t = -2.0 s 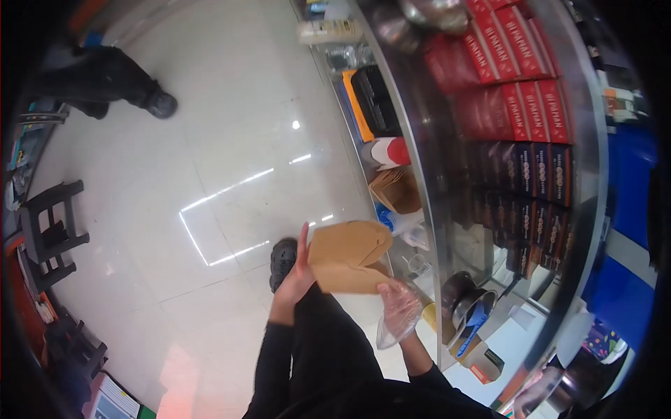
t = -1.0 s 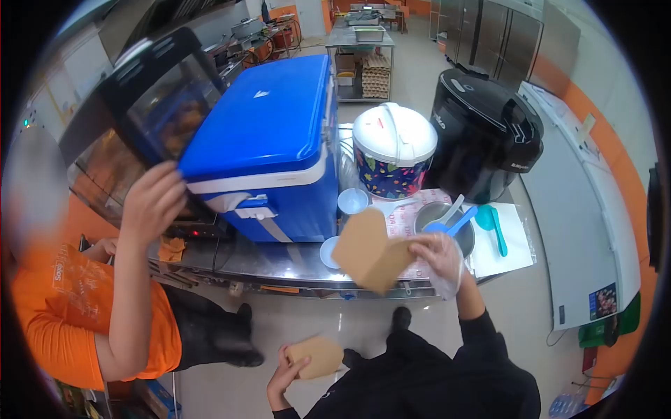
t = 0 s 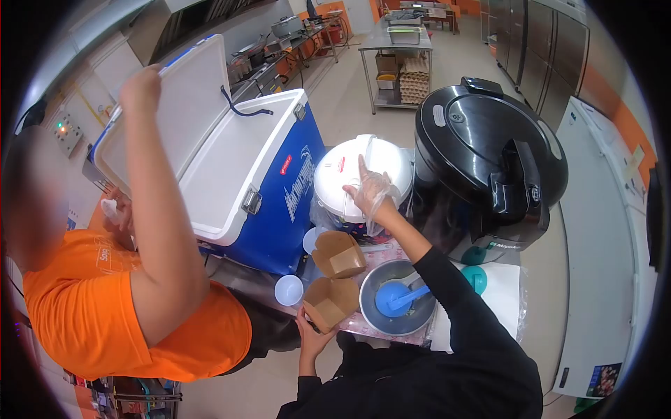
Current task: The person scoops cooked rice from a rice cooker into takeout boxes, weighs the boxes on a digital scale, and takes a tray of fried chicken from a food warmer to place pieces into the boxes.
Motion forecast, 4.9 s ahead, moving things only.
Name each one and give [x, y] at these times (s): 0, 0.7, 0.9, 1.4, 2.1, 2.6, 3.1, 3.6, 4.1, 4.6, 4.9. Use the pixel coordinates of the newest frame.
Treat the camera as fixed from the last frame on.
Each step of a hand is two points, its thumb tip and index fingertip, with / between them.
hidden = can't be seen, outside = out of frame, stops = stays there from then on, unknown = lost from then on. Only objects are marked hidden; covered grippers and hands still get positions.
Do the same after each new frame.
brown paper takeout box: [330, 303] [336, 306] [336, 304] [337, 310] [337, 308] [338, 312] [351, 321] [416, 283] stops
white rice cooker lid: [363, 176] [344, 120] [347, 106] [354, 96] [360, 94] stops
metal pot with plastic scoops: [397, 299] [397, 299] [397, 299] [397, 299] [397, 299] [398, 298] [433, 348] [439, 414] [405, 370] [324, 317] hidden
left hand: [338, 328]/[302, 305] [342, 324]/[324, 302] [343, 320]/[323, 300] [344, 334]/[302, 306] [329, 326]/[311, 304] [319, 323]/[321, 314] [322, 321]/[320, 323] [398, 283]/[387, 285] [366, 394]/[349, 394] [290, 373]/[288, 368] [259, 364]/[260, 361]
right hand: [344, 186]/[359, 162] [322, 90]/[330, 103] [330, 67]/[342, 68] [364, 34]/[377, 41] [334, 242]/[351, 241] [421, 310]/[433, 326] [444, 380]/[435, 390] outside [419, 393]/[419, 391] [338, 336]/[337, 337] [326, 311]/[334, 308]

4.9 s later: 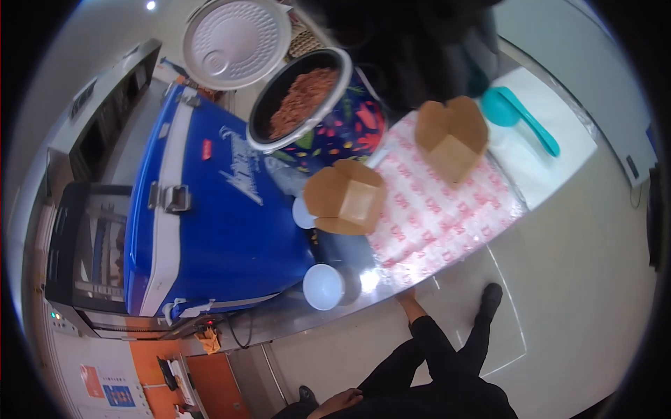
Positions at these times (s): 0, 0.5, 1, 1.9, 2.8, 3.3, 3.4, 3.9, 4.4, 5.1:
small white bowl: [324, 287] [324, 287] [325, 284] [351, 251] [310, 278] [324, 226] [302, 213] [263, 158] [244, 146] [256, 81]
white rice paddle: hidden hidden hidden hidden [344, 178] [272, 55] [281, 68] [285, 87] [297, 95] [221, 54]
left hand: [362, 396]/[361, 391] [328, 340]/[281, 312] [342, 273]/[290, 288] [355, 276]/[320, 221] [290, 290]/[288, 253] [327, 252]/[281, 203] [312, 236]/[245, 187] [273, 156]/[219, 158] [251, 147]/[202, 154] [265, 73]/[215, 98]
right hand: [390, 285]/[395, 276] [313, 295]/[324, 303] [235, 99]/[247, 95] [384, 166]/[374, 167] [365, 164]/[371, 149] [278, 51]/[290, 44] [285, 58]/[293, 53] [286, 78]/[301, 70] [297, 93]/[316, 84] [224, 44]/[250, 35]

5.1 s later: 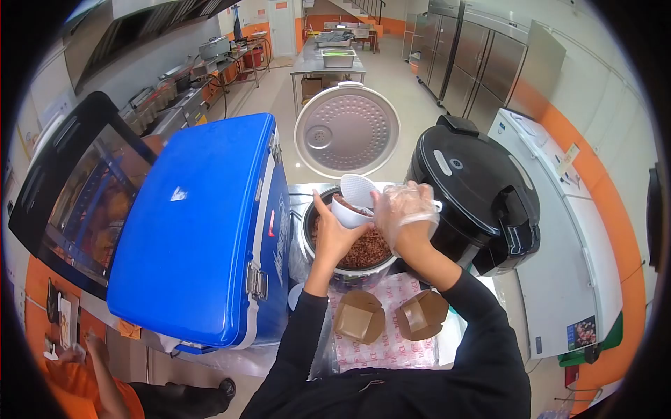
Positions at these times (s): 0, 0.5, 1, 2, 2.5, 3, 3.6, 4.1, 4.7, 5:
small white bowl: [351, 212] [329, 212] [320, 217] [345, 212] [345, 214] [339, 218] [315, 215] [311, 224] [345, 214] [346, 214]
white rice paddle: [362, 193] [367, 188] [362, 223] [353, 209] [351, 210] [348, 217] [358, 234] [358, 227] [357, 208] [358, 200]
left hand: [370, 227]/[312, 192] [349, 224]/[293, 196] [340, 231]/[298, 202] [363, 225]/[327, 192] [362, 227]/[318, 198] [357, 231]/[324, 206] [336, 229]/[297, 204] [332, 240]/[290, 209] [363, 229]/[327, 198] [362, 228]/[324, 198]
right hand: [374, 195]/[390, 202] [377, 184]/[389, 189] [364, 223]/[377, 227] [372, 227]/[375, 223] [372, 230]/[376, 228] [365, 216]/[364, 221] [365, 230]/[375, 230] [365, 219]/[372, 225] [379, 226]/[380, 218] [387, 226]/[382, 205]

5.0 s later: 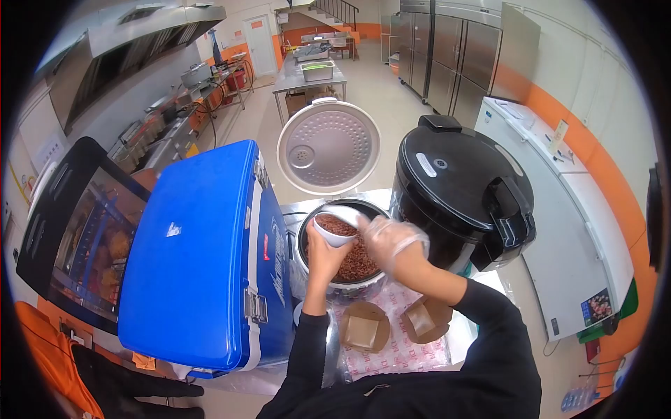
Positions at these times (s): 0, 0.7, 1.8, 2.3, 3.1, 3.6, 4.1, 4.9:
small white bowl: [335, 229] [336, 234] [379, 333] [385, 326] [383, 312] [318, 349] [324, 334] [337, 310]
white rice paddle: [345, 215] [344, 226] [370, 245] [370, 245] [370, 245] [370, 245] [361, 227] [350, 252]
left hand: [354, 241]/[313, 217] [354, 247]/[316, 220] [391, 358]/[359, 311] [354, 351]/[329, 322] [348, 340]/[338, 323] [335, 364]/[285, 329] [344, 351]/[298, 317] [349, 333]/[331, 291]
right hand: [375, 237]/[368, 217] [360, 225]/[350, 225] [402, 316]/[368, 318] [408, 305]/[378, 310] [372, 320]/[394, 291] [364, 299]/[366, 286] [376, 220]/[379, 218] [358, 231]/[362, 230]

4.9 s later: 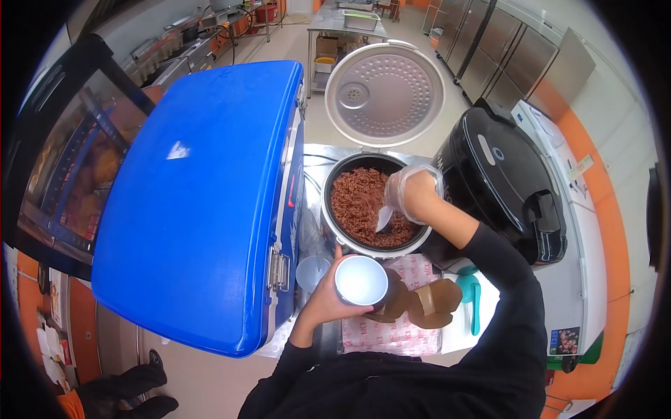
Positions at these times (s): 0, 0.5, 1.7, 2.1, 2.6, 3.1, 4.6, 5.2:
small white bowl: [361, 281] [365, 280] [387, 203] [382, 187] [355, 193] [345, 200] [388, 189] [384, 194]
white rice paddle: [385, 217] [387, 198] [414, 181] [400, 176] [382, 205] [384, 199] [409, 190] [396, 194]
left hand: [369, 310]/[357, 258] [373, 308]/[359, 256] [407, 222]/[361, 178] [400, 206]/[361, 164] [376, 214]/[334, 175] [367, 223]/[318, 180] [403, 211]/[365, 167] [395, 214]/[357, 164]
right hand: [399, 196]/[403, 195] [389, 192]/[406, 193] [426, 177]/[438, 192] [422, 174]/[435, 180] [386, 200]/[399, 203] [385, 196]/[401, 203] [424, 227]/[422, 200] [412, 207]/[403, 201]

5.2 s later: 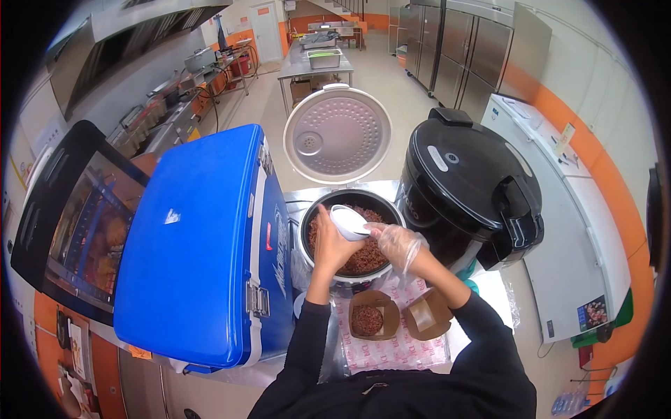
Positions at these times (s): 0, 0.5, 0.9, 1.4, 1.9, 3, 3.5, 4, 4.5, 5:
small white bowl: [348, 224] [335, 227] [336, 226] [320, 234] [339, 224] [348, 227] [351, 223] [342, 222] [337, 226] [339, 322]
white rice paddle: [353, 222] [366, 210] [366, 219] [367, 231] [350, 222] [358, 218] [355, 216] [362, 224] [372, 154] [342, 80]
left hand: [363, 240]/[319, 203] [354, 245]/[309, 207] [357, 248]/[316, 204] [337, 252]/[298, 221] [357, 236]/[317, 209] [367, 240]/[313, 205] [371, 237]/[316, 198] [367, 236]/[311, 205] [357, 244]/[313, 210] [363, 344]/[324, 298]
right hand: [370, 230]/[365, 227] [381, 215]/[389, 217] [365, 236]/[371, 232] [377, 225]/[389, 230] [369, 256]/[368, 241] [383, 230]/[379, 221] [382, 233]/[377, 225] [388, 239]/[376, 238] [386, 184]/[390, 176] [352, 95]/[358, 90]

